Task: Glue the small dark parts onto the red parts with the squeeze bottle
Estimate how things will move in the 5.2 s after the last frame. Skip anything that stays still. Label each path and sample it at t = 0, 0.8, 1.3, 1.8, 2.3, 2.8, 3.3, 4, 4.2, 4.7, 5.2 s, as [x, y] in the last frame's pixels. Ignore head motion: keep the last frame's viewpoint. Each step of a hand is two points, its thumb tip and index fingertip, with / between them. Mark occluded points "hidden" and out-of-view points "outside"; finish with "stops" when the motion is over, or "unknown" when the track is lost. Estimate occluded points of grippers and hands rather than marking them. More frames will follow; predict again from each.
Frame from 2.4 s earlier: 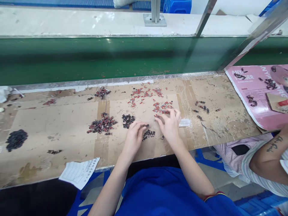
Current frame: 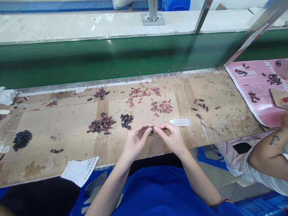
clear squeeze bottle with teal nozzle: [180, 122] [180, 122] [184, 127] [178, 128] [177, 128] [177, 129] [179, 128] [176, 128] [175, 127] [172, 127] [172, 127]
small dark part: [152, 127] [192, 110] hidden hidden hidden hidden hidden hidden hidden hidden hidden
small red part: [153, 127] [193, 109] hidden hidden hidden hidden hidden hidden hidden hidden hidden
small dark part: hidden [161, 135] [159, 129] [159, 129] [159, 130] [159, 130] [158, 130] [138, 123] [139, 124] [145, 125] [147, 126]
small red part: hidden hidden hidden hidden hidden hidden hidden hidden [158, 112] [148, 124] [148, 126]
left hand: [153, 129]/[153, 128] [158, 132]/[159, 130] [158, 131]/[160, 131] [156, 130]/[158, 129] [156, 130]/[157, 130] [156, 131]/[157, 130] [155, 131]/[156, 131] [135, 125]/[138, 124] [136, 126]/[139, 123] [142, 128]/[145, 125] [147, 129]/[148, 126]
right hand: [154, 128]/[154, 132] [184, 119]/[189, 110] [182, 129]/[184, 126] [174, 128]/[180, 130] [173, 127]/[179, 130] [173, 128]/[179, 130] [174, 127]/[180, 130] [159, 114]/[158, 116] [161, 113]/[157, 114] [148, 126]/[145, 127] [149, 127]/[147, 129]

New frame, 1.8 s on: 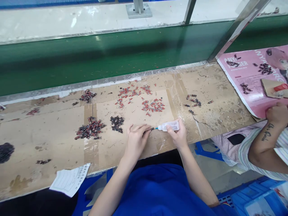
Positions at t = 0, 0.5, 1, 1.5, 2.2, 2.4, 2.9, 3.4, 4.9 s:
clear squeeze bottle with teal nozzle: [170, 126] [169, 126] [169, 127] [171, 126] [167, 126] [166, 126] [163, 126] stops
small dark part: [152, 128] [152, 129] [152, 129] [152, 129] [129, 125] [130, 125] [135, 126] [137, 127] [143, 126]
small red part: hidden hidden hidden hidden hidden [150, 111] [138, 124] [139, 126] [145, 125]
left hand: [149, 130]/[152, 129] [150, 129]/[151, 130] [149, 130]/[150, 130] [149, 130]/[150, 130] [126, 126]/[129, 125] [127, 127]/[130, 124] [132, 129]/[136, 126] [138, 130]/[140, 127] [141, 129]/[144, 127]
right hand: [167, 126]/[173, 127] [166, 125]/[173, 128] [166, 126]/[172, 127] [167, 125]/[173, 127] [151, 113]/[150, 115] [153, 111]/[150, 113] [139, 126]/[135, 128] [140, 127]/[138, 130] [159, 133]/[156, 118]

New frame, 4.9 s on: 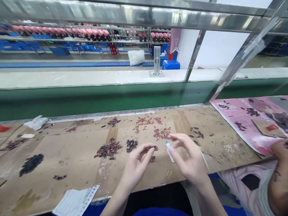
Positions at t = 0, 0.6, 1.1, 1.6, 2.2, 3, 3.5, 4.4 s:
clear squeeze bottle with teal nozzle: [171, 152] [171, 152] [171, 152] [170, 152] [174, 148] [167, 149] stops
small dark part: hidden hidden hidden hidden [148, 158] [153, 154] stops
left hand: [154, 151]/[155, 150] [127, 210]/[144, 206] unknown
right hand: [171, 150]/[169, 139] [184, 138]/[182, 138] [183, 142]/[181, 140] [168, 153]/[170, 151] [174, 148]/[173, 149] [165, 149]/[165, 152] stops

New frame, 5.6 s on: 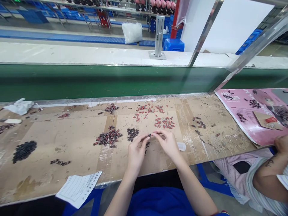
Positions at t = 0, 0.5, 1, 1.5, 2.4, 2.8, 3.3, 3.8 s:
clear squeeze bottle with teal nozzle: [179, 146] [179, 146] [179, 146] [179, 146] [174, 136] [167, 135] stops
small dark part: [149, 136] [151, 137] [154, 140] [193, 126] hidden hidden hidden hidden
small red part: [152, 134] [153, 137] [156, 139] [194, 127] hidden hidden hidden hidden
left hand: [148, 138]/[149, 136] [152, 139]/[153, 137] [157, 140]/[156, 139] [140, 136]/[144, 136] [150, 137]/[150, 135] [147, 138]/[150, 133] [148, 138]/[151, 135] [147, 138]/[150, 136]
right hand: [153, 134]/[151, 134] [155, 136]/[152, 137] [158, 139]/[155, 139] [194, 129]/[194, 126] [170, 134]/[171, 135] [165, 133]/[166, 136] [164, 134]/[165, 137] [163, 135]/[164, 137]

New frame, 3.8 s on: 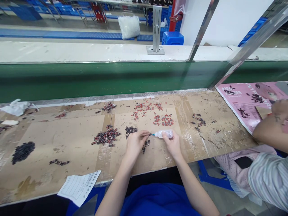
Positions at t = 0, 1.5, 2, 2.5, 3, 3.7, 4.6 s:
clear squeeze bottle with teal nozzle: [165, 134] [167, 141] [167, 141] [167, 141] [167, 141] [167, 141] [174, 134]
small dark part: [150, 134] [147, 131] [147, 131] [151, 132] [153, 133] [186, 125] hidden
small red part: hidden hidden [157, 122] [153, 130] [154, 133] [187, 124] hidden
left hand: [147, 136]/[150, 134] [143, 133]/[148, 132] [145, 133]/[148, 132] [150, 134]/[152, 133] [154, 135]/[155, 134] [151, 129]/[152, 123] [149, 138]/[152, 135]
right hand: [162, 132]/[164, 135] [166, 132]/[168, 128] [158, 122]/[157, 123] [152, 129]/[152, 131] [153, 132]/[154, 132] [187, 126]/[185, 123] [171, 133]/[169, 134]

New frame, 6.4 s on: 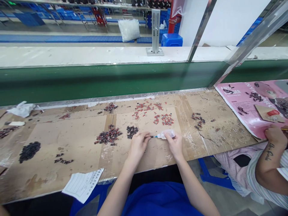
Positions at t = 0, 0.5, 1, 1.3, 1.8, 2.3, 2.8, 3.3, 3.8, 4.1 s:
small dark part: [152, 137] [144, 133] [144, 134] [147, 133] [150, 136] [152, 138] [154, 139] [156, 138] [161, 137] [169, 132]
small red part: hidden hidden [153, 119] [150, 131] [151, 135] [153, 137] [155, 138] [157, 138] [162, 137] [170, 132]
left hand: [149, 137]/[151, 135] [141, 135]/[144, 134] [142, 135]/[144, 135] [147, 136]/[148, 134] [149, 138]/[151, 136] [153, 138]/[154, 138] [156, 140]/[156, 139] [157, 139]/[157, 140] [162, 140]/[163, 136] [154, 139]/[154, 130]
right hand: [164, 132]/[164, 135] [163, 128]/[163, 127] [152, 121]/[152, 122] [150, 131]/[148, 133] [154, 136]/[150, 137] [157, 138]/[152, 139] [160, 141]/[153, 141] [158, 139]/[156, 137] [163, 138]/[161, 136] [174, 132]/[172, 131]

